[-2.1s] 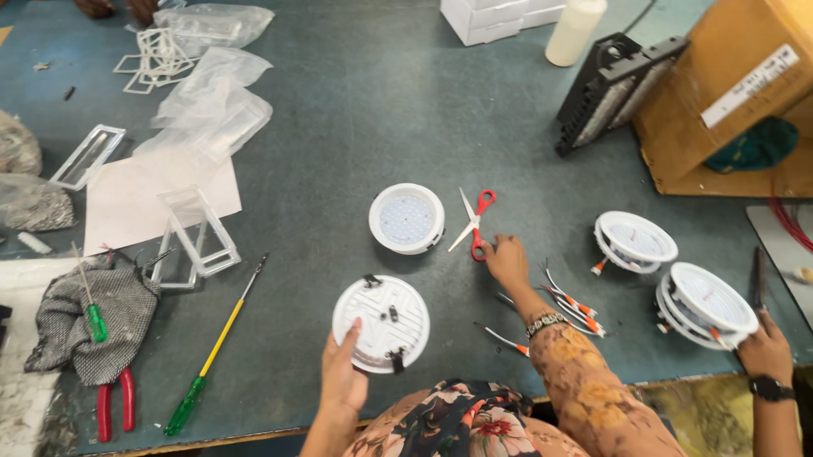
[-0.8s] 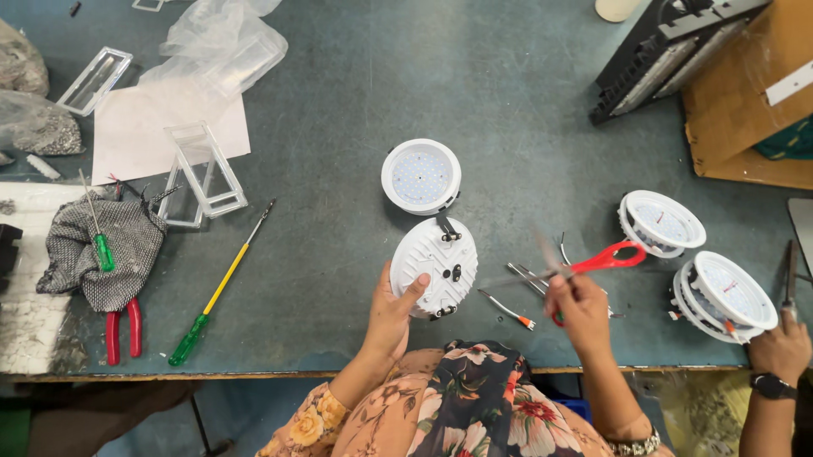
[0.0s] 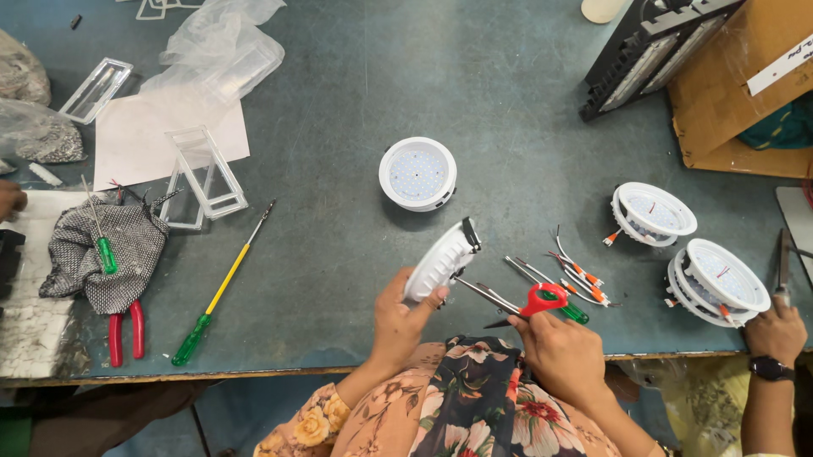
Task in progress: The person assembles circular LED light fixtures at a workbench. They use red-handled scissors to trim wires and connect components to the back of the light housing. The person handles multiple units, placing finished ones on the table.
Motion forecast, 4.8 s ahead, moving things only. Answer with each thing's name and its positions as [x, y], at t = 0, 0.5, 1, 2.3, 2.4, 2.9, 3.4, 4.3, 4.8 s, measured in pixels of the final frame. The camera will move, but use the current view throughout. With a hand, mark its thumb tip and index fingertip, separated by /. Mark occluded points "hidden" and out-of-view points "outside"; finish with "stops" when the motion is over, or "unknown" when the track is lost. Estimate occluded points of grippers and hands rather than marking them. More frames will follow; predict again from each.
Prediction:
red-handled scissors: [521, 311] [515, 305] [465, 289] [537, 242] [535, 240] [535, 233] stops
round white LED fixture: [441, 261] [439, 262] [423, 282] [411, 281] [410, 282] [432, 282] [452, 280] stops
white wire with orange connector: [517, 304] [517, 304] [517, 304] [517, 304] [517, 304] [501, 292] [488, 297] stops
left hand: [444, 289]/[435, 280] [442, 291]/[429, 279] [421, 294]/[413, 281] [404, 283]/[395, 270] [404, 285]/[396, 271] [423, 286]/[416, 269] [448, 290]/[438, 267] [454, 298]/[444, 285] [456, 299]/[444, 289]
right hand: [512, 323]/[540, 338] [508, 318]/[526, 323] [474, 306]/[486, 303] [529, 241]/[529, 260] [535, 243]/[526, 249] [491, 290]/[495, 285] [478, 296]/[482, 292] [478, 296]/[483, 294] [475, 301]/[482, 302]

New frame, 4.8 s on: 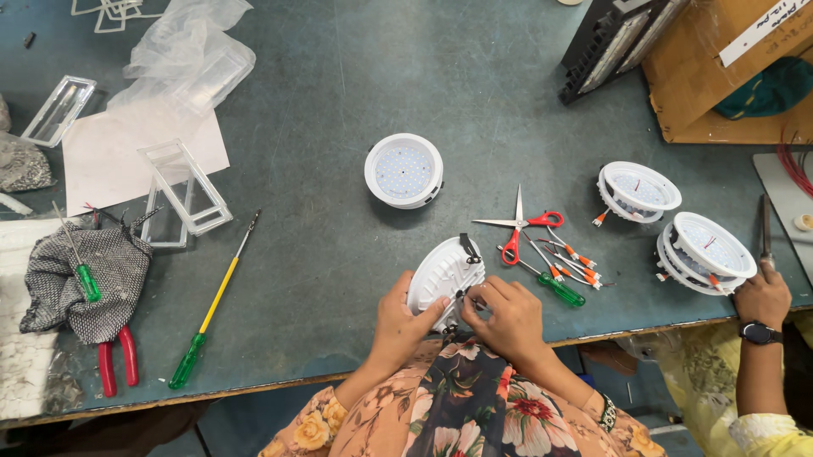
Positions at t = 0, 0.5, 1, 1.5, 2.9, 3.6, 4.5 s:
round white LED fixture: [446, 281] [449, 281] [457, 279] [467, 286] [479, 267] [574, 186] [569, 179]
white wire with orange connector: [476, 301] [477, 304] [482, 308] hidden [507, 312] [600, 216] [546, 209]
left hand: [446, 300]/[433, 290] [449, 303]/[435, 293] [455, 305]/[442, 291] [461, 313]/[451, 296] [448, 295]/[465, 287] [417, 276]/[412, 246] [398, 213]/[409, 201]
right hand: [465, 300]/[472, 300] [465, 301]/[473, 301] [469, 302]/[474, 300] [472, 309]/[481, 307] [539, 278]/[495, 282] [578, 197]/[573, 194] [524, 244]/[511, 225]

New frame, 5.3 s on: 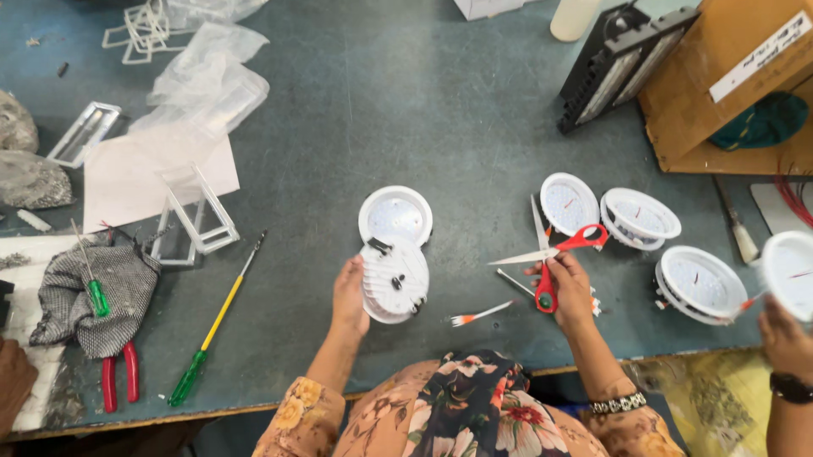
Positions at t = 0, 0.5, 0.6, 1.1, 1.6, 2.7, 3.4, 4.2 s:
red-handled scissors: [549, 254] [550, 276] [515, 297] [450, 320] [443, 319] [530, 306] [531, 306] [505, 316]
round white LED fixture: [394, 281] [401, 309] [402, 309] [401, 310] [404, 313] [391, 318] stops
round white LED fixture: [395, 220] [395, 220] [395, 220] [395, 220] [395, 220] [395, 220] [431, 244] [453, 302]
left hand: [358, 263]/[368, 259] [402, 304]/[387, 294] [404, 300]/[390, 290] [403, 296]/[401, 292] [408, 304]/[400, 301] [409, 331]/[407, 305] [396, 222]/[407, 227] [454, 292]/[439, 285]
right hand: [550, 260]/[542, 256] [543, 277]/[543, 285] [508, 306]/[520, 308] [454, 329]/[471, 331] [447, 330]/[462, 333] [527, 318]/[537, 322] [522, 313]/[530, 324] [501, 322]/[518, 327]

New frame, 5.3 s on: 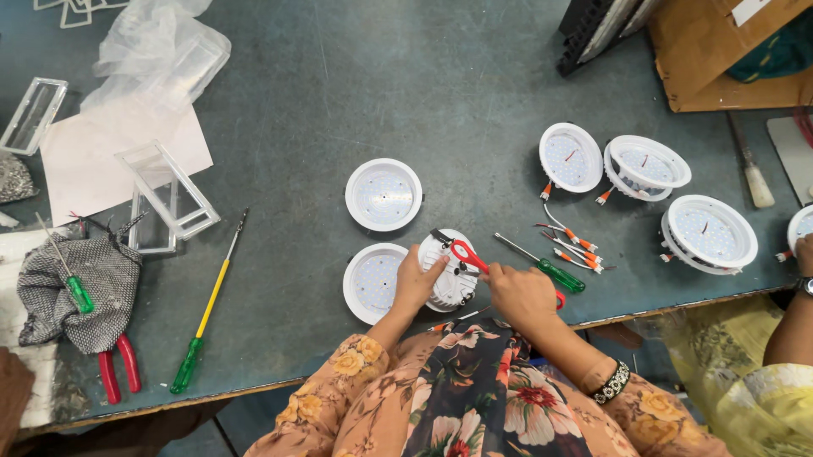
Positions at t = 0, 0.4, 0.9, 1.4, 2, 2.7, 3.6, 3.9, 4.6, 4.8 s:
red-handled scissors: [483, 270] [508, 272] [582, 253] [546, 256] [552, 262] [538, 303] [535, 304] [533, 300] [517, 297] [523, 298]
round white LED fixture: [447, 269] [473, 267] [452, 239] stops
round white LED fixture: [384, 194] [384, 194] [384, 194] [381, 189] [409, 193] [489, 283] stops
left hand: [447, 258]/[434, 255] [470, 258]/[455, 252] [458, 263]/[464, 254] [392, 228]/[388, 209] [392, 182]/[391, 191] [483, 260]/[476, 262] [485, 269]/[481, 264] [485, 268]/[483, 264] [480, 272]/[479, 272] [482, 274]/[478, 273]
right hand: [483, 280]/[500, 282] [513, 286]/[532, 288] [576, 265]/[583, 278] [541, 270]/[550, 277] [545, 272]/[555, 278] [533, 310]/[548, 315] [528, 310]/[547, 318] [527, 309]/[549, 319] [526, 313]/[536, 317] [528, 310]/[544, 309]

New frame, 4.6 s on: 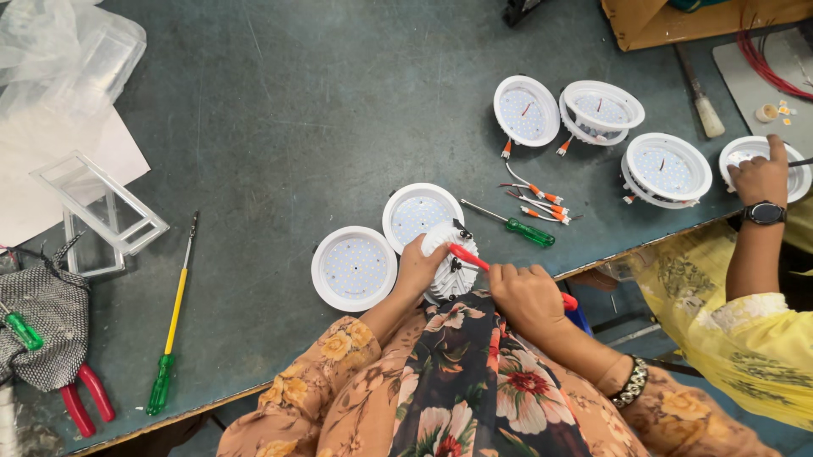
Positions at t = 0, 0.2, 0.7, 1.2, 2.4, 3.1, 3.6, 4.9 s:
red-handled scissors: [484, 265] [491, 265] [489, 267] [490, 264] [583, 213] stops
round white LED fixture: [450, 260] [449, 262] [450, 257] [452, 259] [322, 266] [379, 248] [393, 251] [408, 250]
white wire with orange connector: hidden hidden hidden hidden [431, 284] [470, 265] [436, 261] [447, 259]
left hand: [448, 244]/[448, 244] [449, 247]/[446, 246] [449, 245]/[445, 244] [452, 247]/[447, 244] [291, 265]/[296, 256] [355, 234]/[363, 225] [386, 241]/[388, 234] [421, 263]/[409, 261]
right hand: [497, 279]/[507, 281] [498, 276]/[514, 273] [488, 279]/[506, 278] [488, 275]/[509, 273] [457, 274]/[452, 262] [476, 242]/[472, 240] [432, 260]/[435, 255] [446, 260]/[449, 264]

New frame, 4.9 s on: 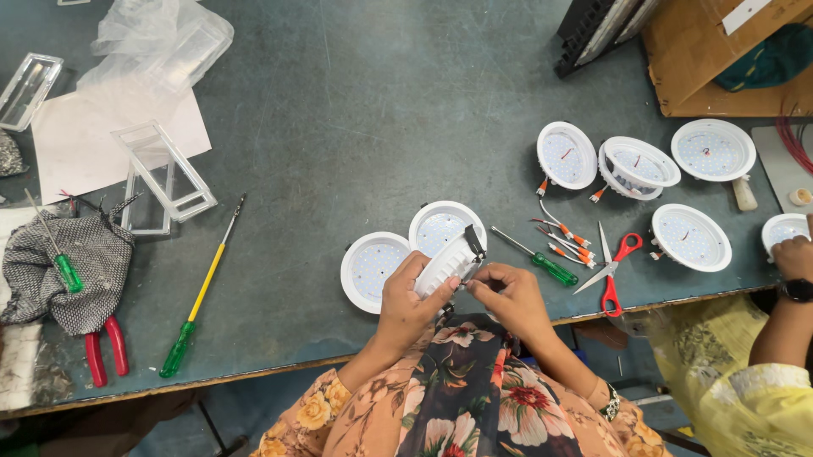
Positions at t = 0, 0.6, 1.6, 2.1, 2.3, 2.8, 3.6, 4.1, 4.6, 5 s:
round white LED fixture: [448, 265] [455, 267] [476, 283] [488, 295] [488, 294] [492, 294] [492, 298] [490, 297] [489, 297] [498, 305]
left hand: [455, 282]/[442, 278] [460, 282]/[448, 279] [469, 330]/[478, 322] [473, 346]/[479, 344] [472, 346]/[480, 343] [473, 346]/[482, 343] [475, 350]/[481, 349] [472, 352]/[478, 350] [467, 349]/[477, 346] [471, 357]/[479, 357]
right hand: [473, 285]/[475, 290] [471, 288]/[478, 291] [490, 300]/[492, 275] [488, 295]/[492, 269] [488, 297]/[496, 269] [524, 298]/[525, 276] [514, 304]/[521, 275] [516, 302]/[520, 275] [518, 303]/[518, 279] [518, 285]/[504, 274]

